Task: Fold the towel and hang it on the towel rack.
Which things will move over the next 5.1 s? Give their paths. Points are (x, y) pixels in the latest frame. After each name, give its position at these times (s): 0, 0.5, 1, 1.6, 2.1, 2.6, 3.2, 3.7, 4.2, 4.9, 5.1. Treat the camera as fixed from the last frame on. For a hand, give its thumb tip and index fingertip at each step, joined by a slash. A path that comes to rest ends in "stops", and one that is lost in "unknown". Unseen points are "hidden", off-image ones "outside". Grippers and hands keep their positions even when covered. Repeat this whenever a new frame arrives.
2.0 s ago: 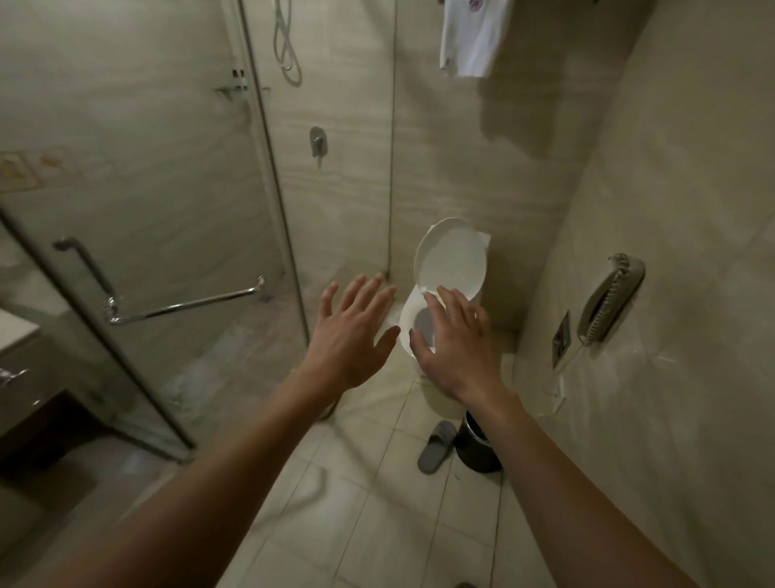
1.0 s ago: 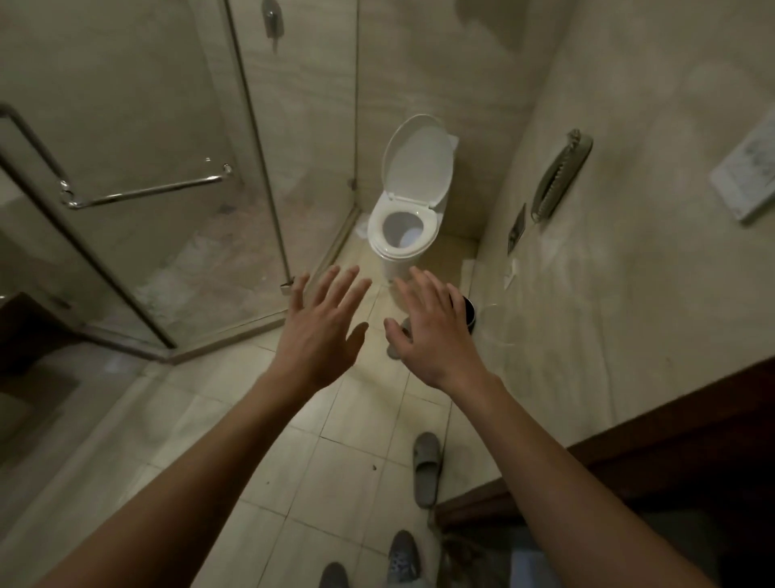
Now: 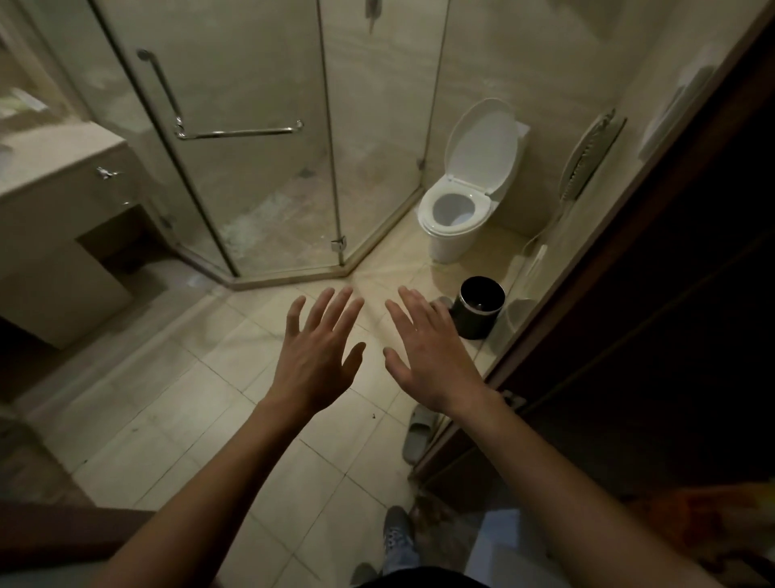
left hand: (363, 345)/(355, 300) (402, 438)/(394, 378) outside/(548, 507) outside outside outside outside outside outside outside outside
right hand: (385, 346)/(391, 298) (423, 439)/(434, 381) outside/(592, 520) outside outside outside outside outside outside outside outside

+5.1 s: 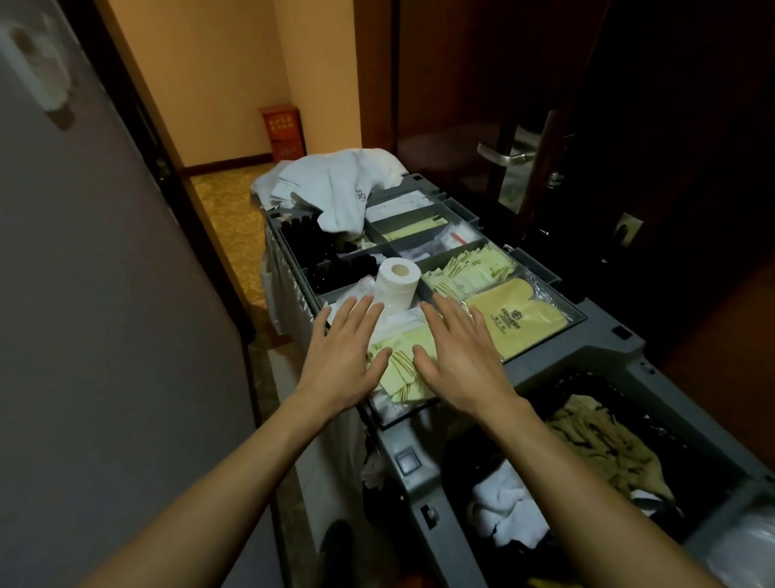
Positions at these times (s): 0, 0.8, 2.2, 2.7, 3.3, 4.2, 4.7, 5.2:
white towel with red flower logo: (345, 193) (345, 193) (345, 193) (347, 182) (363, 180) (392, 174) (417, 195) (442, 209)
left hand: (388, 343)/(376, 299) (342, 239)/(341, 215) (322, 199)/(329, 187) (321, 194)/(332, 172) (334, 162)/(343, 153) (397, 129)/(406, 93) (399, 163)/(408, 124) (431, 203)/(440, 182)
right hand: (414, 341)/(425, 297) (356, 236)/(368, 211) (335, 204)/(347, 195) (340, 191)/(342, 188) (358, 164)/(360, 161) (382, 152)/(410, 124) (432, 153)/(433, 133) (463, 154)/(470, 138)

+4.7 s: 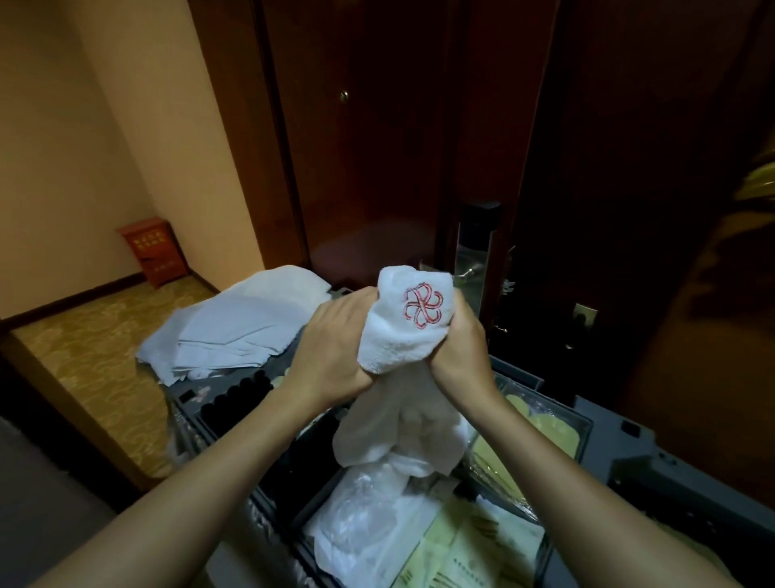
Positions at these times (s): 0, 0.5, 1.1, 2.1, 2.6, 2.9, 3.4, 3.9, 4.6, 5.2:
white towel with red flower logo: (403, 361) (437, 369) (543, 414) (604, 462) outside outside outside hidden hidden hidden
left hand: (389, 347)/(383, 296) (436, 379)/(430, 344) (565, 392)/(559, 365) (669, 408)/(703, 367) outside unknown
right hand: (422, 322)/(420, 303) (473, 328)/(474, 307) (678, 458)/(673, 424) outside outside unknown

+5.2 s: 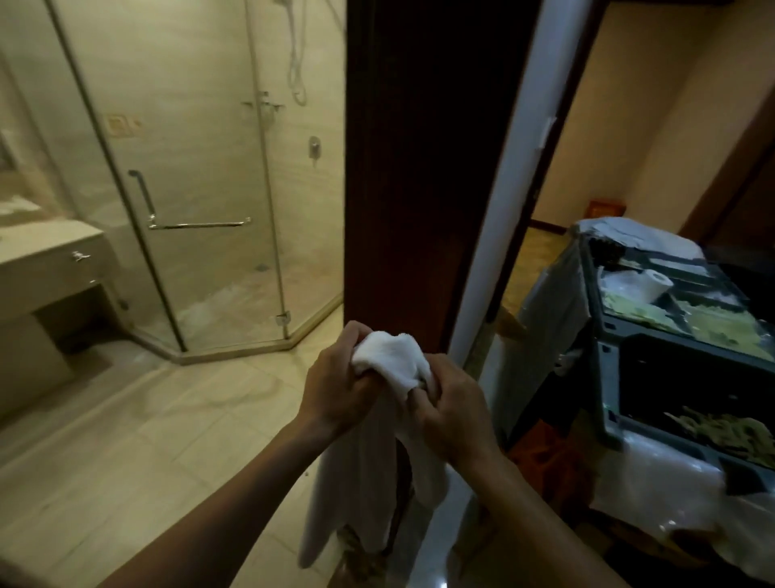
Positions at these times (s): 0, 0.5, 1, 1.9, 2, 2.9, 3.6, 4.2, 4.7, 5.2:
white towel with red flower logo: (375, 434) (270, 380) (223, 326) (212, 269) (207, 260) (243, 214) (295, 196) (313, 174) (328, 173) (354, 170)
left hand: (390, 358)/(376, 345) (269, 318)/(259, 311) (232, 288)/(230, 277) (210, 221)/(206, 209) (206, 217)/(204, 207) (239, 183)/(252, 190) (302, 172)/(306, 164) (319, 148)/(327, 157) (337, 155)/(343, 163) (353, 150)/(358, 158)
right hand: (404, 380)/(408, 368) (295, 345)/(293, 321) (249, 288)/(247, 272) (234, 216)/(253, 248) (229, 211)/(238, 247) (265, 182)/(267, 189) (314, 179)/(305, 194) (324, 164)/(320, 165) (342, 158)/(339, 160) (365, 154)/(363, 155)

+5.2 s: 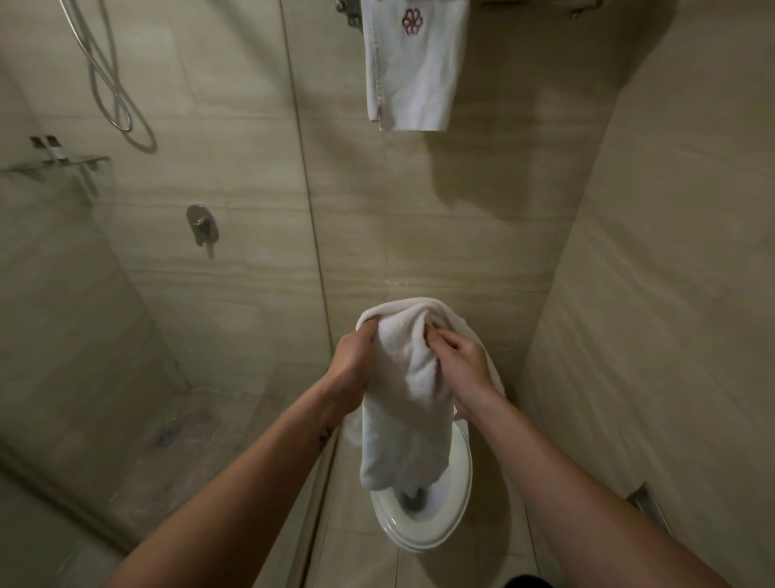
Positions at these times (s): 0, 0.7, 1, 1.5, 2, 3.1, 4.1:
white towel with red flower logo: (407, 388) (394, 355) (393, 348) (390, 352) (388, 353) (403, 356) (407, 359)
left hand: (377, 318)/(391, 331) (346, 283)/(385, 290) (354, 286)/(363, 288) (339, 284)/(346, 270) (345, 291)/(343, 273) (325, 288)/(313, 278) (333, 298)/(328, 286)
right hand: (425, 326)/(417, 330) (435, 297)/(407, 301) (425, 287)/(419, 292) (449, 296)/(447, 283) (465, 296)/(470, 277) (495, 298)/(503, 282) (508, 308)/(519, 316)

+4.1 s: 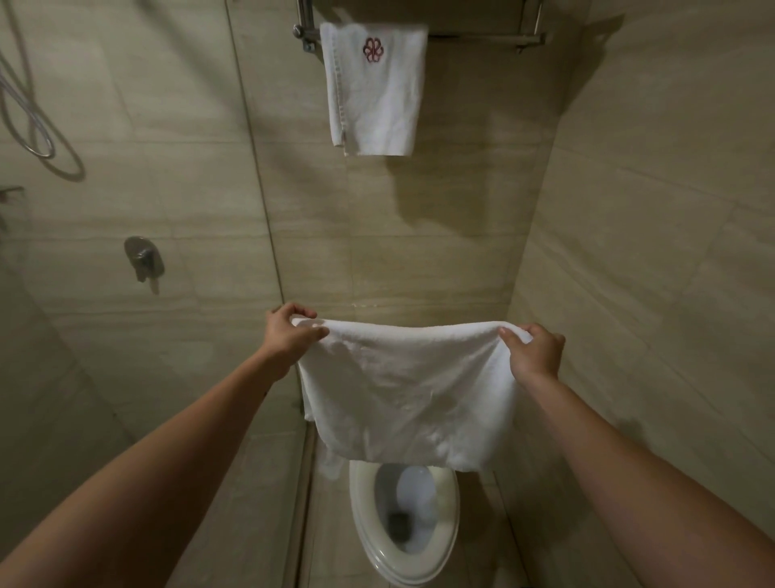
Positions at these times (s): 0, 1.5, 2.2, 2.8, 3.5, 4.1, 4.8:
white towel with red flower logo: (407, 392) (401, 432) (406, 443) (429, 422) (406, 395) (427, 383) (421, 348)
left hand: (322, 334)/(316, 322) (341, 355)/(345, 351) (399, 370)/(408, 375) (386, 387)/(388, 383) (391, 333)/(371, 315) (404, 337)/(394, 342) (413, 289)/(407, 283)
right hand: (501, 329)/(513, 336) (463, 348)/(477, 363) (407, 368)/(402, 380) (441, 350)/(433, 349) (472, 333)/(466, 349) (474, 321)/(493, 328) (492, 283)/(482, 285)

